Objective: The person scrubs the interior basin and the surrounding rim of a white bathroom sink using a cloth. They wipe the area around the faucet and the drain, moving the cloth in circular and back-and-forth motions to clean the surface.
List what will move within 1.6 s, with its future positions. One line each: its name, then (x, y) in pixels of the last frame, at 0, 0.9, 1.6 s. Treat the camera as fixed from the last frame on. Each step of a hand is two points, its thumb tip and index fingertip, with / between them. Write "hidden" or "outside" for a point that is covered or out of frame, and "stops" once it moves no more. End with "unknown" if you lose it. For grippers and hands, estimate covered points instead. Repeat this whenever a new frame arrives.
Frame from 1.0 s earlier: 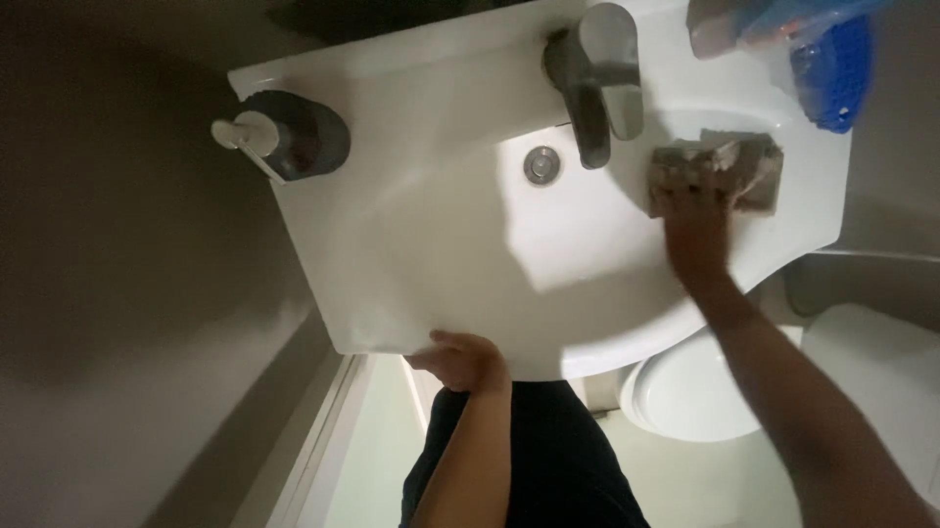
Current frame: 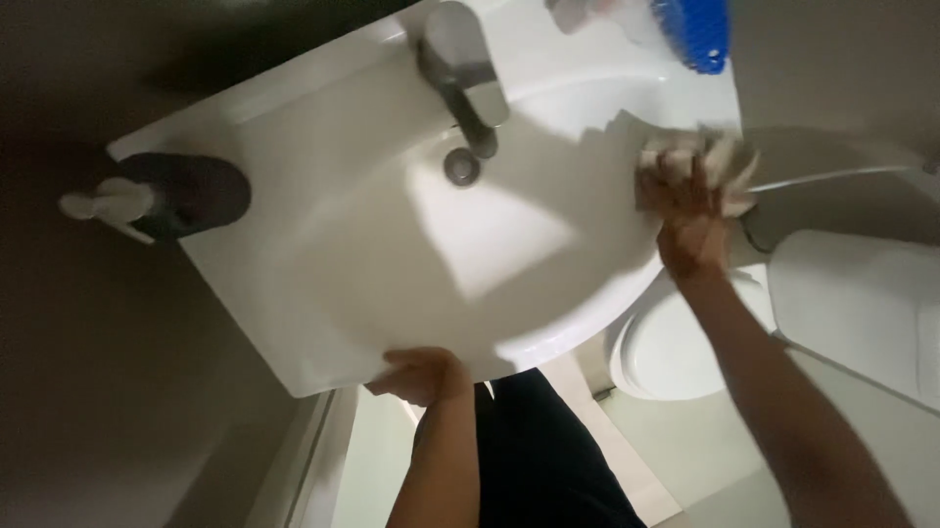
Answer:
beige cleaning cloth: (699, 173) (692, 158) (605, 274)
left hand: (393, 353)/(383, 374) (377, 348)/(360, 372) (377, 354)/(361, 377)
right hand: (668, 217)/(635, 184) (685, 177)/(688, 157) (630, 288)/(605, 269)

